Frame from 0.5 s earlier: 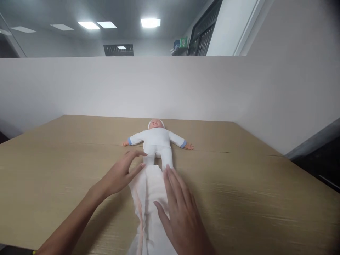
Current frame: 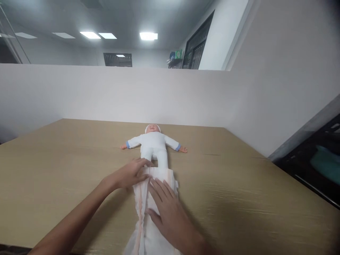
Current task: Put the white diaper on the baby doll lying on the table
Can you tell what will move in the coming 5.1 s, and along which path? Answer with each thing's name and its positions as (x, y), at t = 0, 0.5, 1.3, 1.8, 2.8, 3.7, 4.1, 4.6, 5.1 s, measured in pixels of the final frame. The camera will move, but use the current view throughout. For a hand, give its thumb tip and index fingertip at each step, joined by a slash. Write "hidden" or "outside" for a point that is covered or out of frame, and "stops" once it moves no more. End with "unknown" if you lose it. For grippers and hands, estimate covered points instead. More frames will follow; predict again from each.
baby doll in white onesie: (154, 152) (154, 152) (155, 150) (154, 142) (152, 141) (154, 148) (154, 150) (154, 152) (154, 167)
white diaper with orange print: (154, 214) (155, 233) (157, 228) (152, 202) hidden (155, 174) stops
left hand: (150, 175)/(153, 168) (138, 186)/(164, 181) (158, 185)/(170, 185) (166, 158)/(172, 148) (162, 146)/(170, 144) (167, 168)/(178, 165) (138, 186)/(145, 181) (135, 196)/(144, 184) (135, 192)/(144, 183)
right hand: (152, 207)/(146, 187) (143, 249)/(145, 217) (147, 236)/(146, 209) (140, 189)/(141, 172) unknown

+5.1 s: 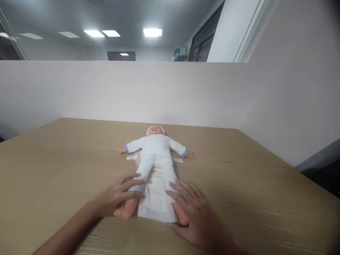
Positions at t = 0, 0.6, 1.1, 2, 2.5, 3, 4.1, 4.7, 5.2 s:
white diaper with orange print: (156, 189) (157, 184) (158, 189) (158, 186) (157, 178) (155, 178) stops
left hand: (131, 209)/(143, 198) (134, 219)/(142, 202) outside/(136, 249) (143, 187)/(137, 164) (143, 156)/(145, 159) (141, 154)/(146, 157) (177, 179)/(174, 174) (174, 181)/(175, 174) (172, 180)/(175, 150)
right hand: (175, 218)/(167, 195) (181, 184)/(176, 183) (174, 166)/(181, 176) (173, 176)/(176, 177) (173, 159)/(171, 162) (172, 159)/(164, 162) (180, 178)/(185, 180) (182, 176)/(188, 183) (165, 162)/(170, 167)

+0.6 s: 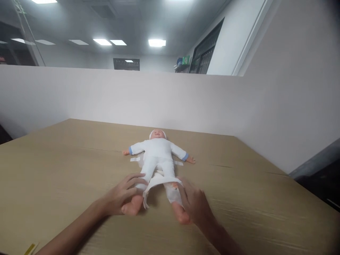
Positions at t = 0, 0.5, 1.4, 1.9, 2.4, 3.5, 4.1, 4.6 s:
left hand: (139, 211)/(146, 196) (131, 246)/(140, 234) (147, 182)/(142, 163) (147, 156)/(148, 159) (145, 155)/(149, 158) (177, 177)/(175, 173) (174, 180)/(175, 174) (172, 179)/(175, 152)
right hand: (180, 182)/(176, 182) (175, 165)/(180, 174) (174, 173)/(176, 175) (174, 160)/(172, 163) (173, 160)/(166, 163) (180, 179)/(185, 181) (182, 176)/(187, 183) (167, 162)/(171, 168)

